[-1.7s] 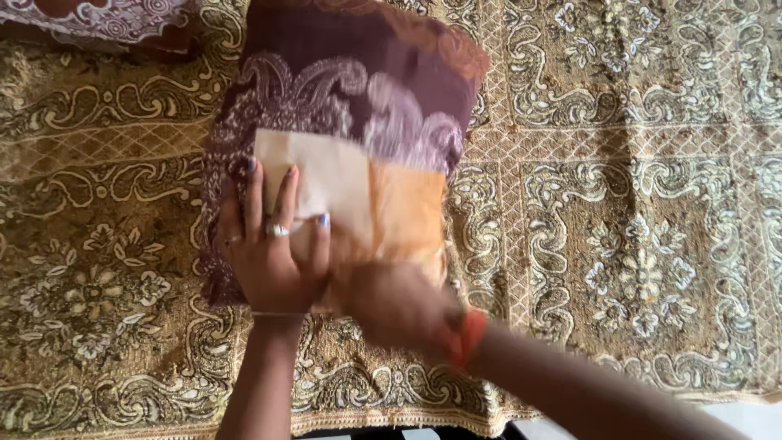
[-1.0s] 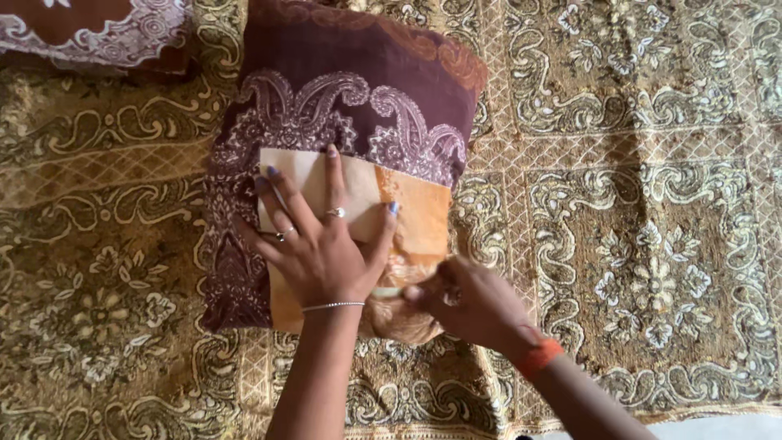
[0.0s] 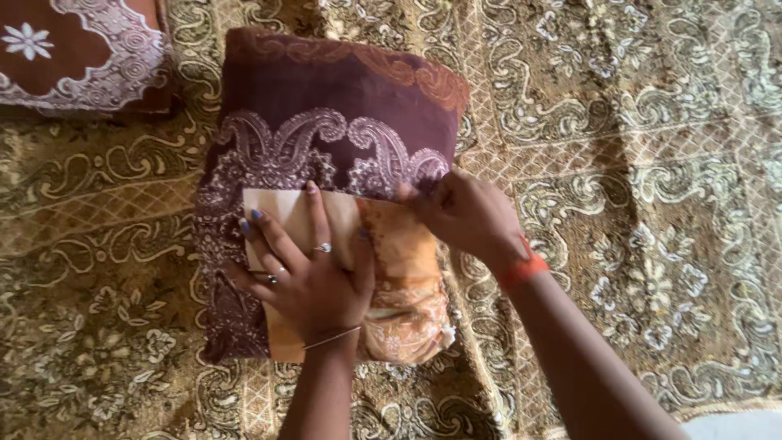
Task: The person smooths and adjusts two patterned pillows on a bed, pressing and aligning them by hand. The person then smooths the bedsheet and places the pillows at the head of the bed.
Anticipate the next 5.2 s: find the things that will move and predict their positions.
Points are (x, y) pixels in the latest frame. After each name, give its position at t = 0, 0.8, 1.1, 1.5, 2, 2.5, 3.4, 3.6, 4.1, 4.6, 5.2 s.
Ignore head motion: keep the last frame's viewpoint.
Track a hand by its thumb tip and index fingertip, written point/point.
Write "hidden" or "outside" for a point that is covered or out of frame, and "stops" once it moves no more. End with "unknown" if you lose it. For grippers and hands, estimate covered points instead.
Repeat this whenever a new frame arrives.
purple and orange patchwork pillow: (328, 198) (320, 184) (318, 189) (317, 190) (327, 186) (326, 191) (322, 202) (325, 202) (309, 211) (160, 122) (265, 197)
left hand: (358, 234)/(306, 192) (361, 226)/(310, 188) (355, 224)/(306, 188) (356, 232)/(307, 194) (361, 226)/(316, 188) (363, 226)/(316, 190) (267, 199)/(178, 182) (244, 194)/(218, 188) (236, 209)/(250, 189) (117, 149)/(102, 163) (376, 248)/(351, 196)
right hand: (413, 199)/(438, 224) (434, 133)/(430, 142) (385, 100)/(399, 117) (401, 111)/(413, 124) (332, 63)/(349, 43) (338, 48)/(350, 56) (367, 169)/(405, 120) (350, 187)/(404, 135) (362, 177)/(403, 133) (244, 151)/(261, 97) (380, 100)/(384, 114)

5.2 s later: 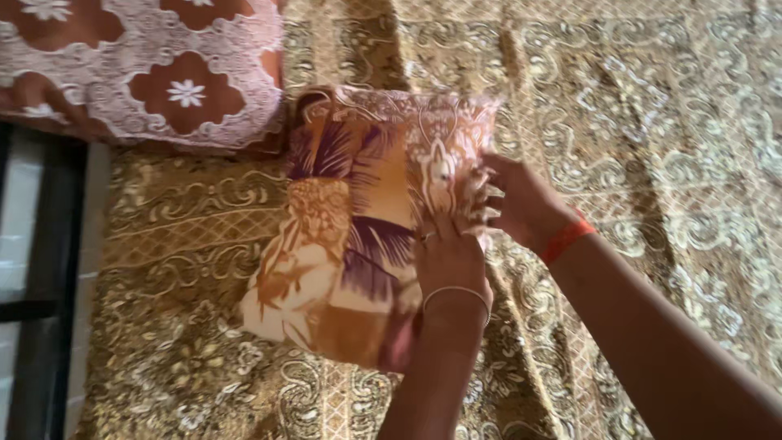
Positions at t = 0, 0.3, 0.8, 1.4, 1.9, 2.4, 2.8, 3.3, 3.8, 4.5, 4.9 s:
purple and orange patchwork pillow: (376, 226) (393, 223) (390, 219) (393, 215) (396, 205) (398, 205) (398, 215) (396, 218) (399, 215) (397, 208) (390, 207)
left hand: (472, 271)/(449, 227) (420, 198)/(387, 158) (413, 195)/(384, 153) (398, 199)/(369, 155) (398, 194)/(364, 151) (401, 194)/(368, 149) (402, 197)/(370, 151) (400, 195)/(367, 151) (396, 198)/(363, 152) (400, 192)/(371, 147) (366, 170)/(346, 146)
right hand: (485, 148)/(476, 161) (472, 198)/(477, 179) (447, 171)/(461, 179) (448, 169)/(457, 188) (455, 193)/(467, 215) (442, 123)/(463, 117) (426, 136)/(427, 132) (426, 144)/(431, 128) (426, 159)/(436, 132) (440, 126)/(445, 123) (442, 127)/(447, 126)

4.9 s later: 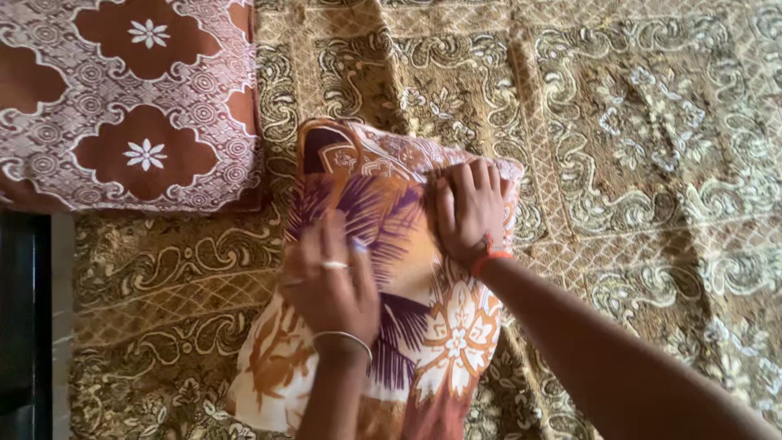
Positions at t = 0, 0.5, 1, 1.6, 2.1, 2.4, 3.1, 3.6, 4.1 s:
purple and orange patchwork pillow: (386, 284) (388, 289) (393, 291) (392, 281) (401, 278) (396, 279) (393, 276) (389, 286) (389, 289)
left hand: (357, 243)/(333, 213) (297, 230)/(288, 237) (307, 245)/(301, 244) (333, 204)/(315, 212) (337, 203)/(325, 209) (336, 223)/(301, 198) (416, 250)/(329, 215) (420, 258)/(332, 217) (389, 233)/(331, 229)
right hand: (445, 186)/(450, 181) (447, 185)/(449, 183) (454, 194)/(456, 184) (462, 193)/(456, 182) (462, 191)/(455, 182) (456, 191)/(457, 183) (384, 182)/(380, 177) (403, 211)/(391, 194) (409, 177)/(421, 144)

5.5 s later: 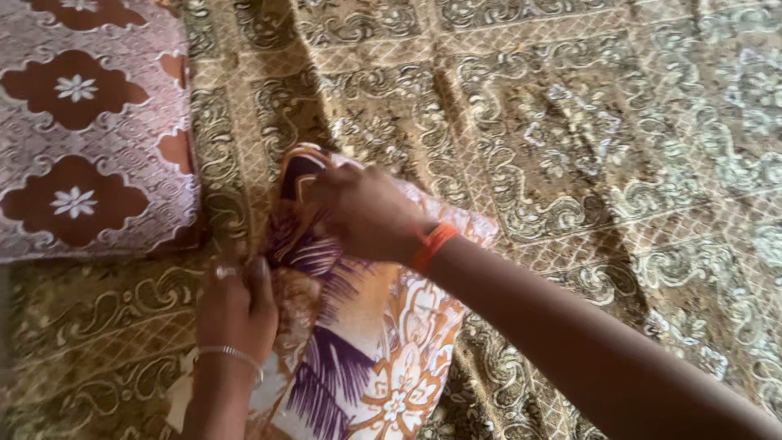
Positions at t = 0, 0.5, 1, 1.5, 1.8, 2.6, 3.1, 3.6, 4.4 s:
purple and orange patchwork pillow: (348, 308) (350, 301) (350, 304) (354, 315) (348, 320) (343, 323) (339, 326) (336, 302) (321, 300)
left hand: (259, 262)/(241, 250) (260, 300)/(258, 288) (263, 291)/(259, 298) (253, 379)/(200, 343) (240, 374)/(236, 354) (229, 375)/(190, 351) (200, 381)/(189, 375) (217, 350)/(212, 346) (210, 338)/(200, 348)
right hand: (338, 225)/(314, 207) (294, 264)/(276, 233) (286, 260)/(274, 229) (284, 263)/(268, 234) (281, 269)/(272, 237) (293, 427)/(321, 380) (296, 395)/(293, 381) (275, 402)/(283, 399) outside/(321, 397)

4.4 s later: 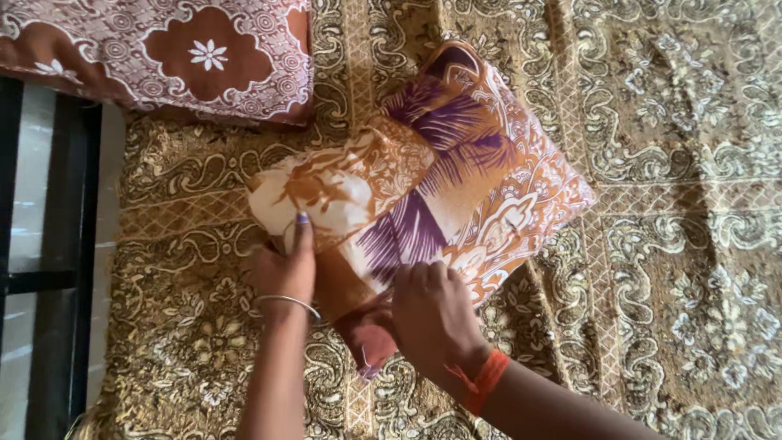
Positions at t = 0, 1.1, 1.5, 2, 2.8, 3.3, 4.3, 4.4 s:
purple and orange patchwork pillow: (415, 203) (422, 213) (429, 206) (429, 205) (429, 206) (434, 200) (423, 198) (431, 196)
left hand: (305, 221)/(285, 234) (333, 206)/(297, 186) (410, 211)/(386, 166) (412, 221)/(375, 182) (419, 143)/(404, 136) (424, 125)/(419, 124) (448, 133)/(426, 100) (446, 133)/(420, 100)
right hand: (382, 321)/(410, 287) (397, 258)/(392, 247) (449, 217)/(442, 178) (383, 188)/(365, 163) (513, 106)/(505, 92) (511, 105)/(514, 100) (481, 83)/(473, 71) (483, 87)/(496, 95)

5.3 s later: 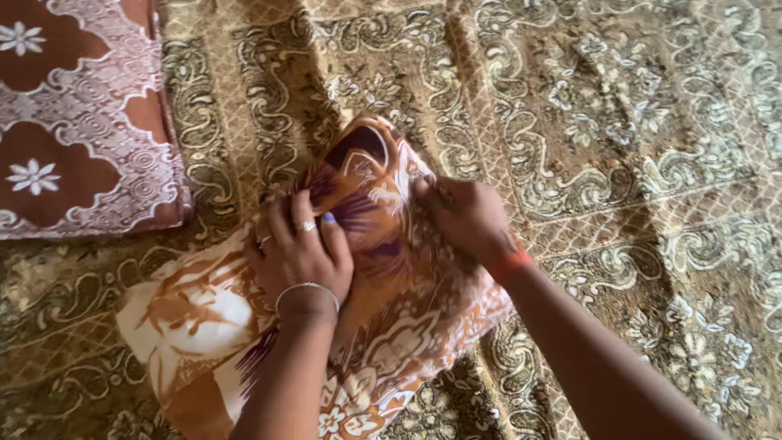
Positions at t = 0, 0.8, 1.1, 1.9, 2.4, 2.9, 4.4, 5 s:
purple and orange patchwork pillow: (323, 296) (325, 305) (311, 308) (294, 341) (313, 353) (305, 345) (316, 331) (337, 336)
left hand: (326, 219)/(299, 191) (335, 217)/(278, 231) (318, 249)/(267, 282) (343, 359)/(335, 340) (287, 348)/(213, 305) (290, 359)/(216, 314) (312, 355)/(233, 323) (316, 364)/(242, 323)
right hand: (418, 184)/(437, 214) (412, 316)/(483, 265) (373, 326)/(473, 256) (504, 274)/(437, 243) (426, 294)/(466, 266) (428, 313)/(437, 315) (396, 252)/(389, 230) (429, 270)/(419, 272)

